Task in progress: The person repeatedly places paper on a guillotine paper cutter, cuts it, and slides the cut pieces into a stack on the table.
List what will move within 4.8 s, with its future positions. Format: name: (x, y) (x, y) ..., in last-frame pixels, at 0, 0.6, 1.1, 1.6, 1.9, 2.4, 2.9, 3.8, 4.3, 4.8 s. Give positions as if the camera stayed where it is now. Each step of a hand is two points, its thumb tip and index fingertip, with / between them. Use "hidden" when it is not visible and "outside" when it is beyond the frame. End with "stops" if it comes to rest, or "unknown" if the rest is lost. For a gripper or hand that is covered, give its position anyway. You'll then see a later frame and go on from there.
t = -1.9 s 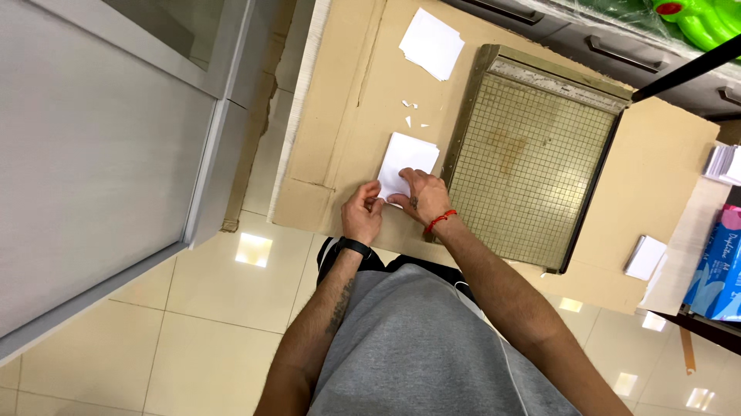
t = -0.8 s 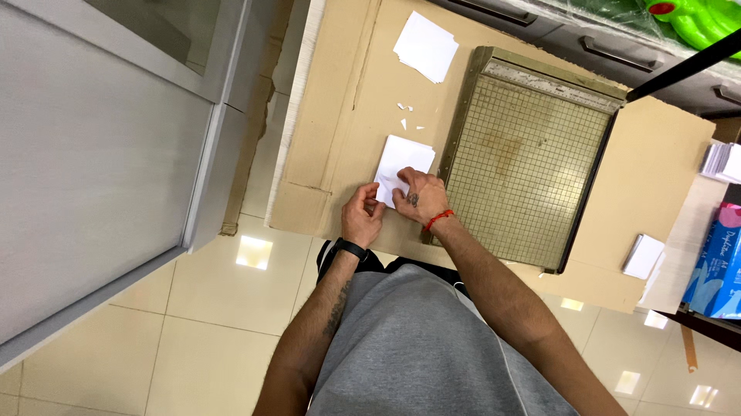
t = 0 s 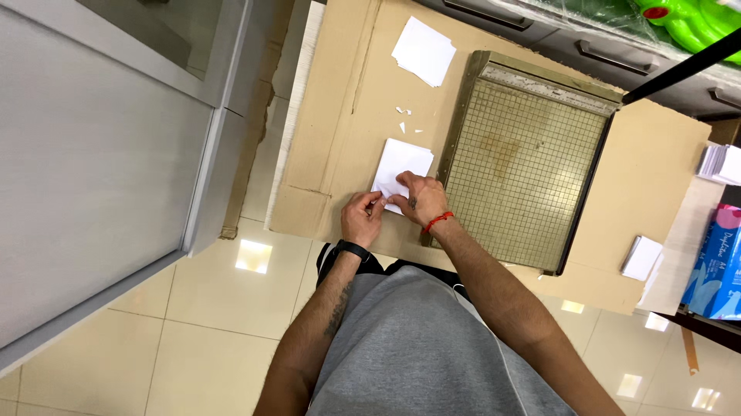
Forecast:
thin bunch of white paper sheets: (402, 172) (401, 173) (423, 192) (474, 210) (471, 207) (476, 207) (513, 227) (535, 229) (579, 162) (590, 151)
left hand: (384, 198)/(382, 192) (397, 208)/(382, 195) (392, 201)/(392, 200) (452, 202)/(460, 197) (456, 202)/(463, 197) (460, 206)/(466, 200) (481, 217)/(494, 215) (523, 238)/(536, 233) (568, 167)/(568, 146) (581, 156)/(579, 132)
right hand: (390, 200)/(398, 181) (388, 192)/(393, 180) (437, 192)/(454, 161) (492, 221)/(494, 209) (492, 216)/(490, 208) (488, 216)/(489, 208) (541, 247)/(533, 238) (550, 237)/(546, 235) (590, 171)/(589, 171) (604, 161)/(603, 161)

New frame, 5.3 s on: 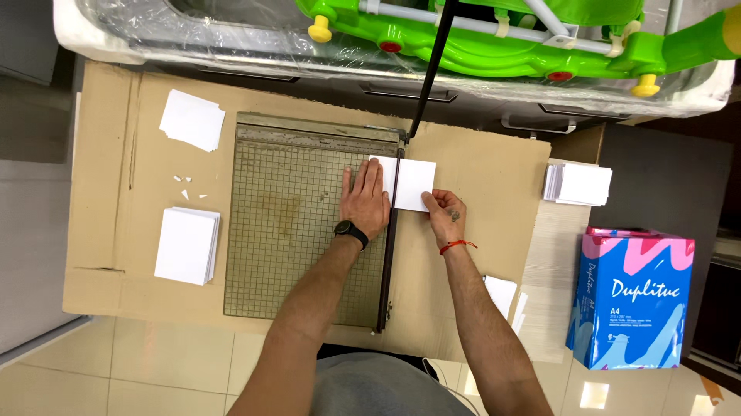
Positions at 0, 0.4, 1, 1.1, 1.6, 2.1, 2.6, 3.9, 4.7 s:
guillotine cutter's black blade arm: (433, 64) (433, 64) (433, 64) outside (429, 159) (400, 247) (392, 240) outside (451, 9)
thin bunch of white paper sheets: (402, 184) (403, 180) (399, 188) (397, 188) (398, 190) (406, 191) (406, 204) (397, 203) (400, 198)
left hand: (386, 190)/(383, 165) (386, 189)/(388, 162) (386, 196)/(391, 164) (389, 198)/(391, 166) (387, 199)/(387, 168) (390, 202)/(392, 169) (384, 207)/(387, 176) (388, 205)/(384, 171) (369, 208)/(377, 177)
right hand: (422, 192)/(426, 193) (469, 189)/(471, 192) outside outside (360, 169)/(417, 200) (374, 386)/(391, 352) (374, 354)/(388, 333) outside (444, 166)/(439, 165)

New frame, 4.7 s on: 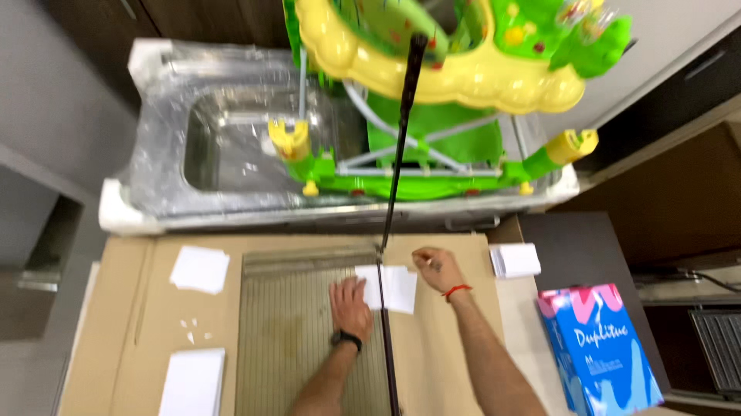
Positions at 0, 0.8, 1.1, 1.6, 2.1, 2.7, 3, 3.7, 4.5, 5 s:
left hand: (364, 303)/(365, 276) (369, 306)/(365, 278) (372, 301)/(365, 275) (338, 400)/(325, 371) outside outside outside outside/(173, 404) outside/(170, 406) (176, 415)/(172, 406)
right hand: (415, 256)/(411, 257) (413, 298)/(418, 302) (435, 350)/(437, 355) (387, 383)/(389, 382) outside outside/(200, 392) (198, 399)/(200, 379) (185, 414)/(195, 382) (194, 397)/(201, 379) outside/(194, 383)

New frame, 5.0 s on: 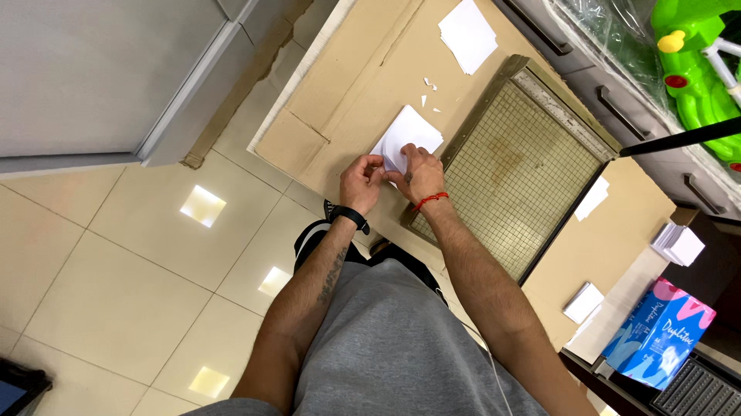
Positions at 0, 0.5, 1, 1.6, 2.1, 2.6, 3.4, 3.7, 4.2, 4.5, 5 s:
thin bunch of white paper sheets: (406, 141) (404, 146) (468, 207) (467, 215) (486, 223) (501, 231) (513, 240) (552, 205) (572, 195) stops
left hand: (382, 169)/(383, 159) (374, 173)/(382, 158) (445, 198)/(454, 191) (454, 210)/(460, 191) (448, 209)/(470, 201) (475, 230)/(488, 227) (505, 246)/(517, 247) (541, 209)/(549, 197) (572, 198)/(577, 178) stops
right hand: (383, 176)/(403, 153) (400, 169)/(405, 161) (489, 221)/(490, 216) (481, 231)/(486, 221) (515, 247)/(511, 239) (539, 265)/(542, 250) (527, 256)/(526, 254) (563, 222)/(563, 221) (580, 213)/(582, 213) (585, 212)/(587, 212) (590, 212)/(589, 212)

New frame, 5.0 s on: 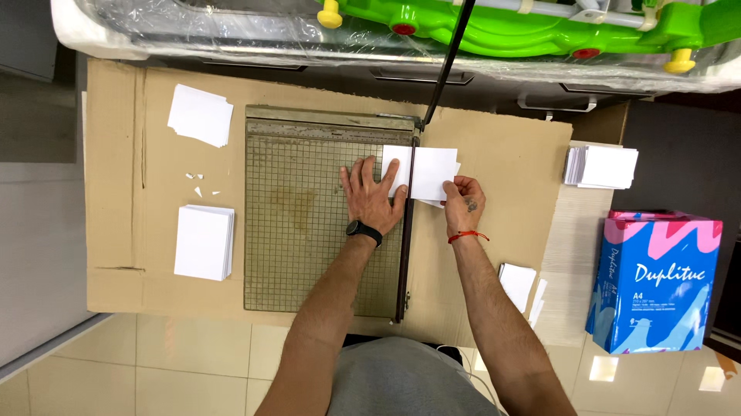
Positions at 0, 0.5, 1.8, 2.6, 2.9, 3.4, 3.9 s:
guillotine cutter's black blade arm: (449, 58) (449, 58) (439, 109) (410, 242) (408, 234) (427, 291) (485, 68)
thin bunch of white paper sheets: (419, 172) (419, 173) (413, 174) (418, 175) (410, 181) (412, 174) (404, 173)
right hand: (446, 181)/(451, 180) (471, 187)/(476, 190) (436, 63)/(503, 30) (386, 358)/(407, 329) (391, 337)/(407, 316) (415, 411)/(431, 398) outside

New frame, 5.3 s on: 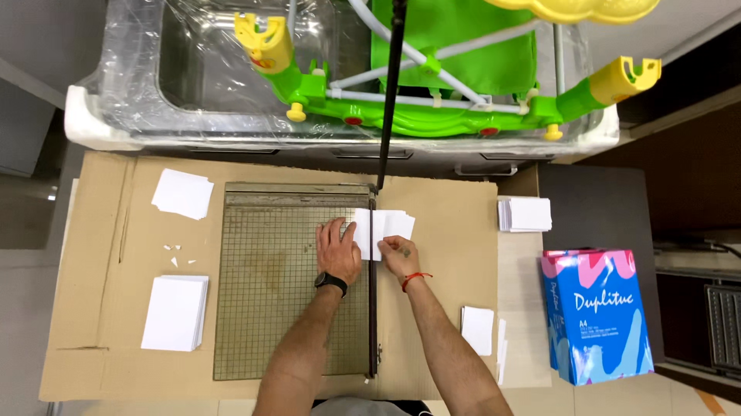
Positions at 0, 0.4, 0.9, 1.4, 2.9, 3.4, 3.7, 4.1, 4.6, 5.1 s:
thin bunch of white paper sheets: (401, 228) (401, 228) (403, 234) (430, 363) (295, 308) (297, 311) (301, 319) (310, 312) (435, 340) (463, 330)
thin bunch of white paper sheets: (369, 233) (393, 235) hidden hidden hidden hidden hidden hidden hidden hidden
left hand: (354, 241)/(354, 222) (358, 244)/(355, 224) (393, 238)/(401, 207) (413, 368)/(430, 339) (282, 313)/(286, 300) (283, 307)/(292, 301) (294, 323)/(303, 311) (298, 315)/(304, 303) (428, 328)/(435, 319) (459, 318)/(467, 303)
right hand: (378, 241)/(381, 240) (405, 244)/(412, 244) (411, 351)/(409, 356) (427, 400)/(424, 400) (297, 319)/(305, 300) (304, 313)/(306, 300) (314, 318)/(307, 311) (321, 318)/(322, 316) (439, 353)/(438, 355) (462, 345)/(459, 357)

